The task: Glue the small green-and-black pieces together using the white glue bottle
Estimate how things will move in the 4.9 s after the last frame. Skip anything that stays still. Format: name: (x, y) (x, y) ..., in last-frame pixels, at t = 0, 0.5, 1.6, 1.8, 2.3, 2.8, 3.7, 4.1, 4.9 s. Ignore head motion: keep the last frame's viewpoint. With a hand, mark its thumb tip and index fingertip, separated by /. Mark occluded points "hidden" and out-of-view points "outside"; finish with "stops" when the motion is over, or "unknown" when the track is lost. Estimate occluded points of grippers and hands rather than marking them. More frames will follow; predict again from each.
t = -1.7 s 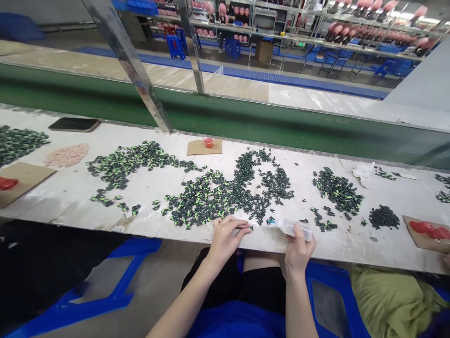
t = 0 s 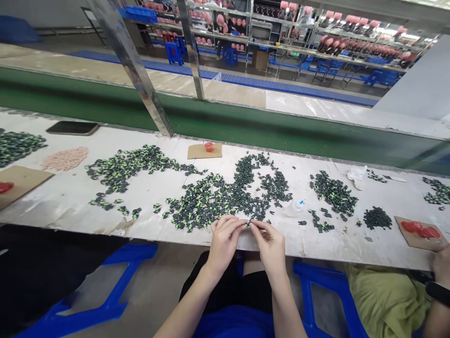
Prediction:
white glue bottle with blue nozzle: (296, 207) (296, 207) (296, 207) (296, 209) (282, 230) (269, 224) (267, 223) (268, 225) (295, 211)
left hand: (240, 224)/(248, 223) (246, 229)/(252, 228) (237, 211)/(237, 210) (235, 208)/(239, 211) (242, 230)/(250, 221) (239, 229)/(246, 223) (240, 228)/(244, 228) (240, 228)/(244, 229) (241, 224)/(243, 226)
right hand: (252, 226)/(248, 223) (252, 231)/(250, 232) (292, 214)/(303, 205) (287, 211)/(297, 206) (274, 233)/(277, 227) (270, 216)/(269, 229) (268, 215)/(268, 227) (268, 217)/(268, 228) (286, 213)/(301, 210)

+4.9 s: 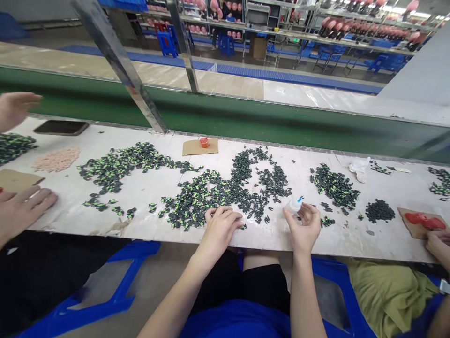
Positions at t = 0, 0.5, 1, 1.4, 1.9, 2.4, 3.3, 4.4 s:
small green-and-black piece: (243, 226) (244, 226) (248, 225) (250, 224) (253, 224) (256, 229) (254, 235) hidden
small dark piece: hidden (270, 210) (267, 222) (253, 224) (255, 223) (258, 228) (256, 234) hidden
left hand: (239, 220)/(241, 223) (239, 225)/(244, 228) (242, 224)/(247, 226) (243, 224)/(251, 225) (250, 227)/(255, 226) (251, 232)/(258, 230) (244, 232)/(255, 236) (217, 208)/(235, 208)
right hand: (285, 208)/(301, 205) (277, 221)/(267, 217) (270, 219)/(267, 221) (252, 225)/(251, 226) (255, 228)/(257, 217) (258, 233)/(259, 219) (250, 238)/(255, 229) (283, 212)/(292, 208)

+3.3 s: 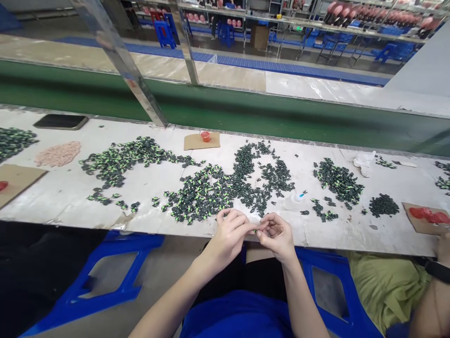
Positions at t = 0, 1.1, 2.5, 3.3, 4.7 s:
white glue bottle with blue nozzle: (295, 200) (298, 207) (267, 216) (267, 216) (292, 204)
left hand: (248, 226)/(259, 231) (220, 203)/(238, 203) (240, 216)/(243, 218) (240, 216)/(242, 219) (242, 218)/(246, 220)
right hand: (254, 232)/(258, 224) (286, 207)/(296, 203) (265, 212)/(265, 220) (265, 212)/(266, 219) (278, 205)/(302, 196)

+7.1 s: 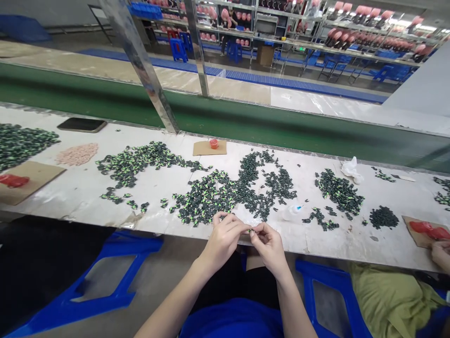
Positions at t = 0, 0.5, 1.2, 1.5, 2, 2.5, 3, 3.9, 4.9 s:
white glue bottle with blue nozzle: (293, 212) (293, 212) (294, 218) (290, 219) (277, 222) (270, 220) (270, 220) (293, 212) (286, 206)
small green-and-black piece: (250, 230) (307, 221) hidden hidden hidden hidden hidden hidden hidden
small dark piece: (252, 229) (309, 221) hidden hidden hidden hidden hidden hidden hidden
left hand: (242, 226)/(252, 230) (231, 211)/(235, 209) (231, 204)/(236, 209) (236, 210)/(239, 214) (241, 225)/(248, 226) (241, 224)/(247, 223) (242, 224)/(247, 222) (243, 216)/(247, 217) (249, 222)/(254, 218)
right hand: (248, 231)/(251, 235) (307, 225)/(306, 224) (282, 216)/(290, 216) (280, 222)/(286, 216) (274, 216)/(274, 222) (267, 215)/(268, 221) (267, 214)/(268, 219) (288, 214)/(299, 216) (261, 221)/(260, 219)

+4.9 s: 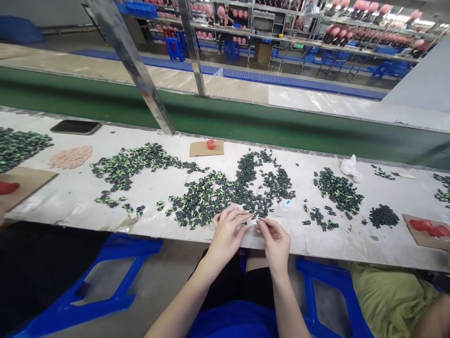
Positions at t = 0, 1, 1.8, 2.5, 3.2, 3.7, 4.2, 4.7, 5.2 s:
white glue bottle with blue nozzle: (284, 207) (284, 207) (284, 207) (284, 207) (285, 210) (294, 217) (274, 227) (268, 226) (268, 226)
small green-and-black piece: (250, 223) (250, 226) (254, 227) (267, 224) hidden hidden hidden hidden hidden
small dark piece: (257, 221) (252, 224) (256, 225) (269, 223) hidden hidden hidden hidden hidden
left hand: (247, 224)/(252, 219) (241, 225)/(250, 226) (247, 225)/(254, 226) (246, 226)/(249, 211) (221, 220)/(242, 223) (245, 221)/(253, 229) (241, 226)/(248, 224) stops
right hand: (260, 222)/(259, 221) (253, 227)/(251, 228) (256, 228)/(258, 219) (272, 226)/(276, 218) (276, 212)/(286, 207) (289, 220)/(293, 219) (272, 222)/(274, 230) (266, 221)/(269, 229) (266, 222)/(269, 231)

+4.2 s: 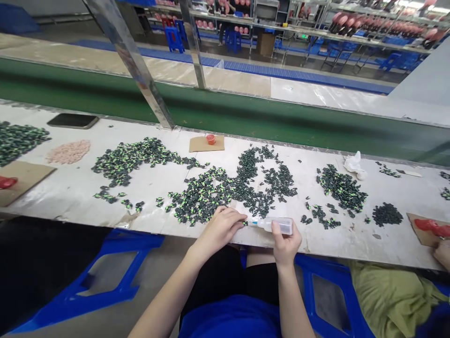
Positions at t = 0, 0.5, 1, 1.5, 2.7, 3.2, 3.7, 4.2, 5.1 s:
white glue bottle with blue nozzle: (276, 225) (269, 223) (269, 224) (270, 223) (290, 209) stops
small green-and-black piece: (245, 223) (246, 223) (246, 223) (246, 223) (246, 224) (240, 217) (239, 217) (243, 221) (248, 234)
small dark piece: hidden hidden hidden hidden hidden (255, 214) (253, 214) (244, 221) (250, 233)
left hand: (242, 223)/(249, 221) (243, 222)/(247, 222) (243, 222)/(246, 222) (242, 223)/(245, 223) (243, 224)/(245, 226) (233, 216)/(238, 217) (234, 218)/(238, 216) (235, 219)/(244, 220) (240, 230)/(250, 234)
right hand: (273, 220)/(275, 228) (267, 219)/(270, 227) (267, 219)/(270, 228) (268, 218)/(271, 228) (280, 212)/(297, 203) (258, 214)/(255, 212) (255, 215)/(252, 215) (244, 223)/(243, 224) (245, 236)/(251, 224)

